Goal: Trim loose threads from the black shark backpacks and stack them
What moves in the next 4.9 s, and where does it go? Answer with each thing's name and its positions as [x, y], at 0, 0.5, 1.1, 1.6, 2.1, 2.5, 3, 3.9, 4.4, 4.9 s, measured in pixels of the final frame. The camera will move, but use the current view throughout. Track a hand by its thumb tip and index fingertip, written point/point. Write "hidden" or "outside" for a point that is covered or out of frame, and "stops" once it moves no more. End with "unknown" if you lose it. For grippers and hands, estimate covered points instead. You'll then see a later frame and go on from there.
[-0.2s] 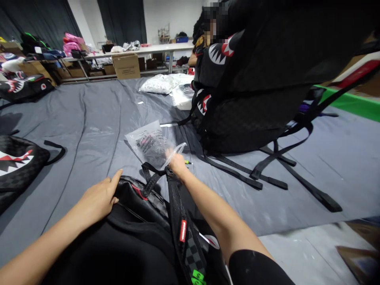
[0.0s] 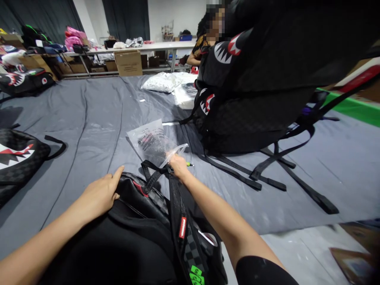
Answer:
black checkered shark backpack: [140, 236] [138, 236] [137, 241] outside outside outside [130, 256] [131, 255] hidden hidden
green and black pen-shaped thread trimmer: [188, 165] [188, 168] [193, 184] [204, 216] outside [158, 222] hidden hidden hidden [193, 183]
small black and pink tag: hidden hidden [172, 165] [171, 202] [141, 262] [129, 217] hidden hidden hidden hidden
left hand: [115, 192]/[122, 168] [115, 193]/[121, 168] [115, 194]/[120, 168] [137, 210]/[138, 185] [134, 284]/[134, 271] [78, 238]/[63, 217] [97, 215]/[88, 198] [97, 225]/[98, 205] unknown
right hand: [170, 160]/[166, 154] [168, 166]/[165, 166] [176, 170]/[174, 172] [185, 209]/[190, 219] [143, 280]/[160, 280] [139, 216]/[140, 213] [129, 212]/[127, 215] [166, 234]/[163, 233] unknown

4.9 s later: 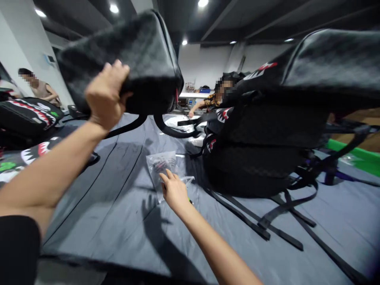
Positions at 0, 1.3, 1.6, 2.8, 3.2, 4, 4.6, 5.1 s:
black checkered shark backpack: [125, 67] [162, 139] stops
black checkered shark backpack: [33, 157] [36, 170] [39, 167] [93, 217] [88, 223] [88, 224] [89, 228] [88, 228]
green and black pen-shaped thread trimmer: [191, 202] hidden [160, 193] [131, 223] [118, 236] [126, 222] [131, 212] [126, 206]
clear plastic bag of tags: [163, 170] hidden [151, 167] [142, 163] stops
left hand: [135, 93]/[124, 68] [54, 184]/[38, 171] [49, 177]/[44, 174] outside/[85, 275] [88, 235]/[98, 222] [102, 215]/[104, 207] [98, 214]/[103, 209] [99, 211]/[103, 209]

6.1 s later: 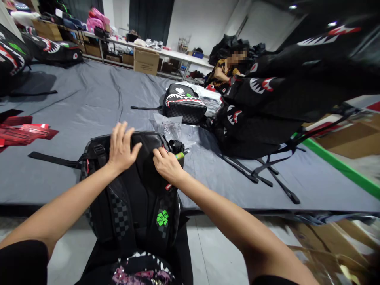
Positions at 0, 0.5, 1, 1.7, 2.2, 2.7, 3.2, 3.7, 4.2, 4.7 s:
black checkered shark backpack: [132, 188] [134, 191] [139, 191] [133, 185] [132, 180] [132, 176] stops
green and black pen-shaped thread trimmer: [180, 156] [174, 151] [173, 170] [190, 186] [182, 181] stops
left hand: [142, 148]/[137, 134] [152, 155]/[150, 139] [163, 170]/[163, 168] [169, 174]/[161, 170] [164, 179]/[157, 176] stops
right hand: [154, 160]/[155, 160] [163, 139]/[164, 130] [173, 156]/[170, 150] [176, 179]/[175, 181] [169, 175]/[168, 177] stops

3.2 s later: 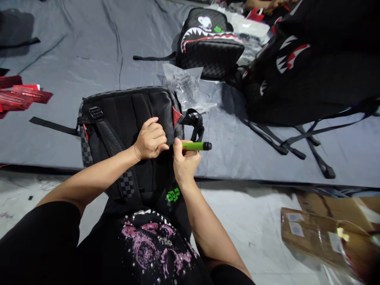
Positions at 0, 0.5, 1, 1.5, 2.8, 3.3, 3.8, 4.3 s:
black checkered shark backpack: [132, 142] [132, 142] [132, 142] [131, 142] [137, 150] [131, 163] [165, 204] [161, 178]
green and black pen-shaped thread trimmer: [194, 146] [193, 147] [193, 147] [193, 147] [194, 153] [197, 225] [190, 199] [184, 184]
left hand: [168, 149]/[163, 145] [168, 149]/[164, 145] [168, 149]/[163, 144] [168, 150]/[164, 145] [171, 156]/[161, 145] [181, 176]/[148, 152] [165, 165]/[165, 154] [163, 144]/[177, 111]
right hand: [176, 139]/[174, 145] [176, 139]/[174, 145] [176, 140]/[174, 145] [175, 140]/[174, 145] [180, 146]/[177, 149] [181, 194]/[191, 194] [177, 181]/[175, 174] [168, 177]/[168, 164]

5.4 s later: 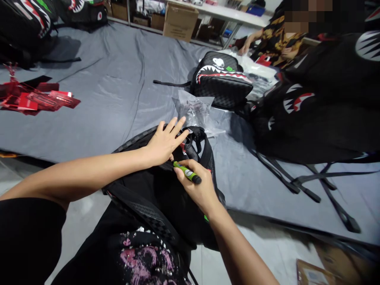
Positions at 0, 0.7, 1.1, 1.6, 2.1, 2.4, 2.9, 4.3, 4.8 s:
green and black pen-shaped thread trimmer: [188, 173] [189, 170] [184, 168] [181, 167] [184, 169] [182, 168] [181, 166] [181, 167] [175, 165]
left hand: [172, 155]/[189, 131] [170, 153]/[190, 131] [170, 153]/[189, 129] [169, 151]/[189, 130] [170, 149]/[188, 130] [170, 149]/[188, 130] [171, 150]/[188, 130] [170, 150]/[188, 130] [158, 154]/[185, 122]
right hand: [179, 169]/[179, 167] [180, 170]/[178, 163] [177, 169]/[174, 161] [175, 167]/[172, 159] [176, 168]/[175, 161] [176, 167]/[174, 160] [174, 165]/[172, 158] [175, 165]/[173, 159] [170, 164]/[168, 157]

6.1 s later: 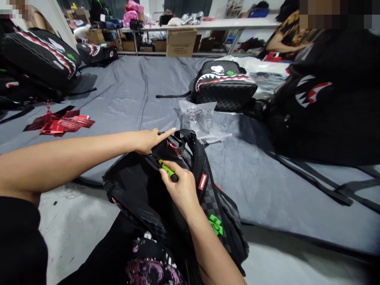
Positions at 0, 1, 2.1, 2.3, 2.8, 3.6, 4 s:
black checkered shark backpack: [173, 199] [175, 199] [173, 194] [173, 193] stops
green and black pen-shaped thread trimmer: [169, 171] [156, 167] [161, 166] [161, 166] [157, 162] stops
left hand: [149, 151]/[174, 129] [144, 150]/[159, 126] stops
right hand: [161, 170]/[160, 163] [151, 166]/[151, 158] [155, 166]/[155, 159] [155, 166]/[154, 160] [156, 165]/[150, 159] stops

